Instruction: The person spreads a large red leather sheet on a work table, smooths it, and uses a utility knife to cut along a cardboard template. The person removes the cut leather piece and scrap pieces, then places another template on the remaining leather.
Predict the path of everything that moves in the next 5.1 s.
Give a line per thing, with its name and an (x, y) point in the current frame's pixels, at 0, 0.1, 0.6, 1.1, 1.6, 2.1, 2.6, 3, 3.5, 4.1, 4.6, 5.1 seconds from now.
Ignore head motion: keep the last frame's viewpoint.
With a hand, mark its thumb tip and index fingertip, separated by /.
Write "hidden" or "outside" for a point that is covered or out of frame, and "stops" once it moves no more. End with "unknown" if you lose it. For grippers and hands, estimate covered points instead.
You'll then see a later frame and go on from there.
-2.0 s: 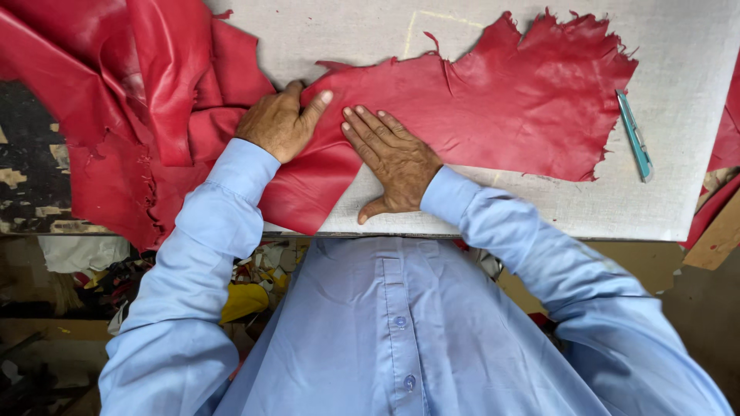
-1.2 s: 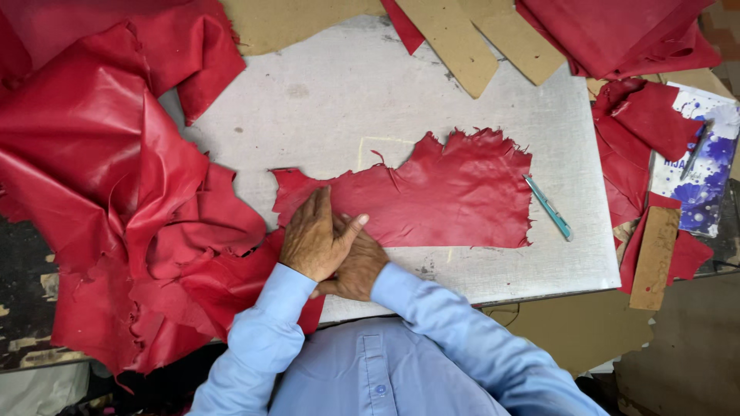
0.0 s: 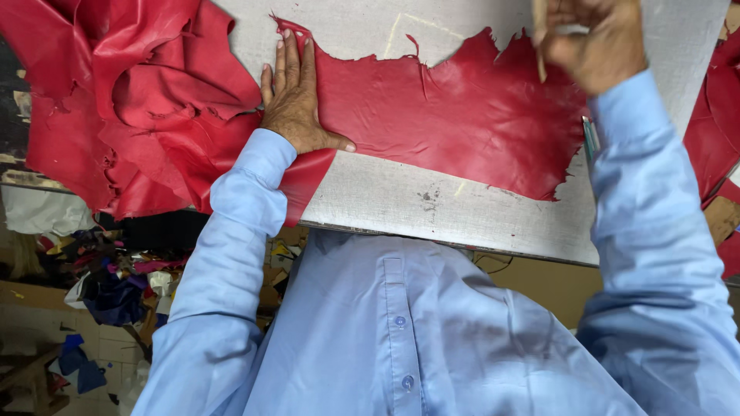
large red leather sheet: (330, 104) (245, 138) stops
curved cardboard template: (539, 29) (467, 47) (448, 132) (448, 139) (583, 105) (442, 148) (459, 137) (467, 136) (452, 137) (423, 133) (420, 127) (427, 132)
left hand: (351, 157)/(302, 41) (344, 155)/(299, 38) (355, 143)/(339, 74) (390, 175)/(359, 88) (407, 178)/(355, 102) (318, 134)/(321, 94) (352, 160)/(352, 103) (369, 160)/(369, 113) (366, 162)/(372, 119) (389, 161)/(426, 138) (384, 160)/(420, 135) (340, 157)/(345, 119)
right hand: (526, 41)/outside (510, 132)/(510, 71) (527, 200)/(531, 149) (513, 194)/(531, 151) (536, 168)/(544, 162) (536, 187)/(572, 177) (534, 193)/(599, 169) (543, 191)/(585, 167) (534, 195)/(553, 177) (416, 99)/(425, 59) (424, 71)/(440, 62) (513, 193)/(528, 176)

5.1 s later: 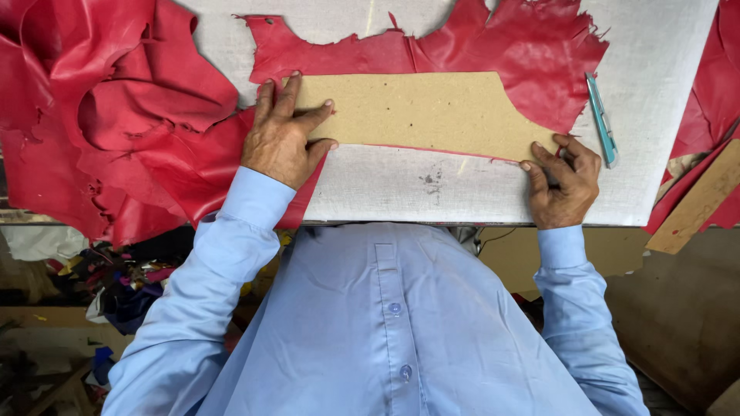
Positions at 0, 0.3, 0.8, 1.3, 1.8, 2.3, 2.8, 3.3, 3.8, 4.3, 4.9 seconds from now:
curved cardboard template: (422, 113) (418, 117) (416, 114) (422, 115) (432, 111) (419, 111) (410, 116) (414, 119) (445, 120) (433, 117) (447, 112)
teal utility knife: (601, 119) (601, 119) (601, 119) (601, 119) (601, 119) (601, 119) (601, 119) (592, 124) (589, 161) (581, 137) hidden
left hand: (332, 150)/(332, 109) (305, 137)/(311, 99) (319, 145)/(308, 90) (321, 147)/(315, 99) (316, 145)/(309, 100) (475, 156)/(499, 148) (469, 165)/(507, 155) (470, 161)/(494, 143) (428, 162)/(445, 122) (459, 162)/(466, 106) (476, 165)/(494, 107)
right hand: (520, 167)/(536, 148) (518, 168)/(535, 151) (511, 165)/(535, 144) (513, 164)/(553, 143) (514, 165)/(571, 139) (541, 161)/(558, 156) (526, 168)/(542, 168) (581, 144)/(600, 125) (561, 157)/(592, 139) (568, 148)/(579, 130) (511, 113)/(518, 90)

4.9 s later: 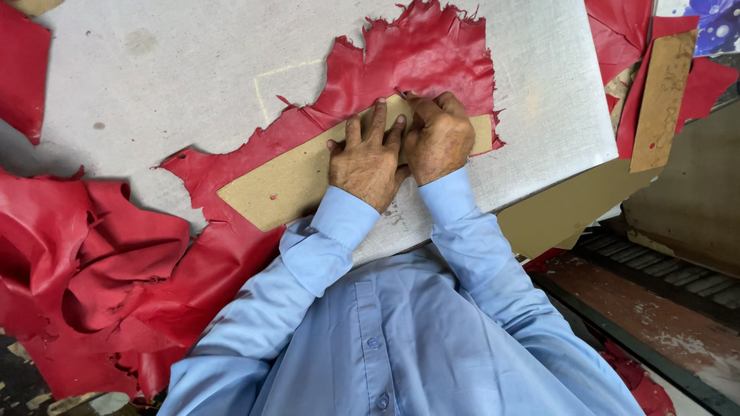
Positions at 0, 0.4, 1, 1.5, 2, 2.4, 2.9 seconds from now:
teal utility knife: hidden hidden (492, 130) (488, 167) (505, 200) (439, 193) (360, 185)
left hand: (412, 176)/(403, 118) (411, 175)/(398, 118) (428, 153)/(459, 122) (427, 142)/(464, 115) (290, 158)/(315, 149) (267, 162)/(312, 133) (281, 154)/(313, 143)
right hand: (420, 117)/(415, 95) (463, 128)/(447, 116) (485, 143)/(490, 122) (481, 160)/(482, 139) (516, 203)/(482, 190) (299, 205)/(267, 207) (329, 205)/(303, 200)

